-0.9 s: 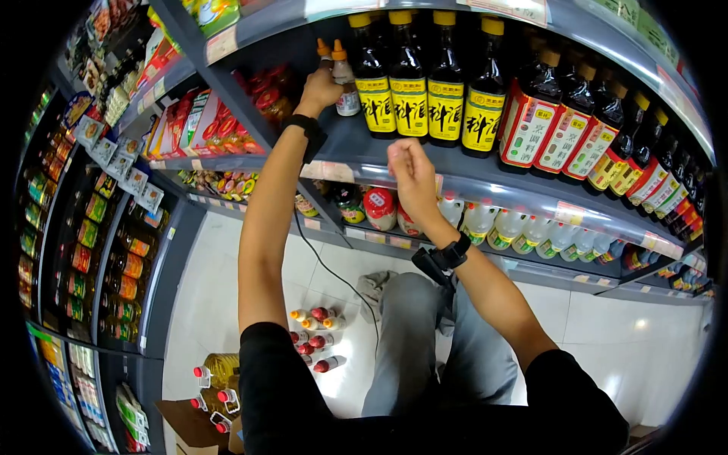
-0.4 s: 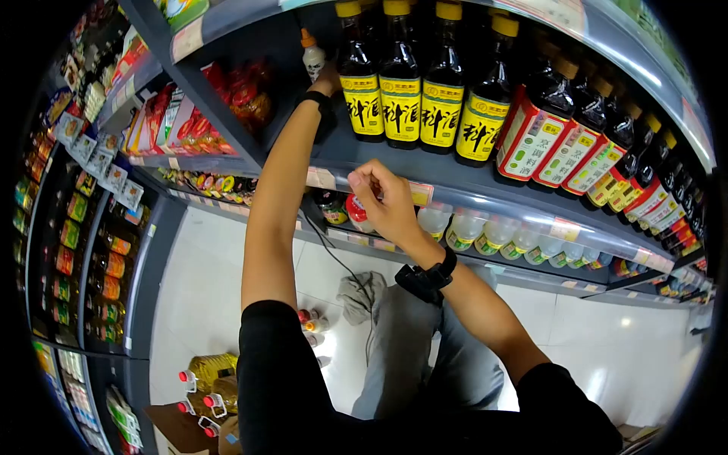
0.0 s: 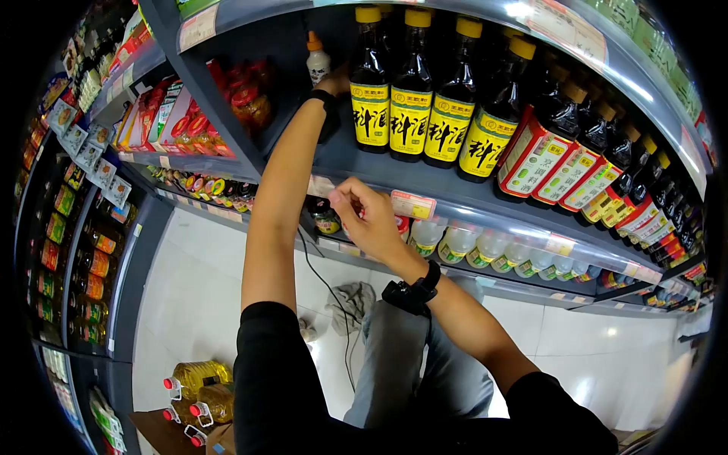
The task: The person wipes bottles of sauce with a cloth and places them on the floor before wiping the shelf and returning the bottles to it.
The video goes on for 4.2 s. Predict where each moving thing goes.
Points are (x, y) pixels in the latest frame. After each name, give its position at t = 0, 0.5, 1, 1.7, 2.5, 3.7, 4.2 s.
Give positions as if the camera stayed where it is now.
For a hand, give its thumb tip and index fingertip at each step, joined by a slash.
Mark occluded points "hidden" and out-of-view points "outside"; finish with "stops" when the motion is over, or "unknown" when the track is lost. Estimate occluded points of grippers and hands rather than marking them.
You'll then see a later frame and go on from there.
white squeeze bottle with orange cap: (317, 60) (317, 60) (319, 69) (356, 62) (356, 65) hidden hidden
left hand: (355, 66)/(348, 53) (358, 68)/(352, 56) (330, 77)/(308, 72) (366, 77)/(355, 64) (363, 75)/(355, 60) (363, 395)/(356, 388) (309, 336)/(290, 336)
right hand: (333, 193)/(340, 199) (321, 193)/(328, 202) (339, 186)/(347, 194) (351, 190)/(375, 163) (352, 189)/(375, 163) (352, 201)/(382, 182) (353, 204)/(385, 183)

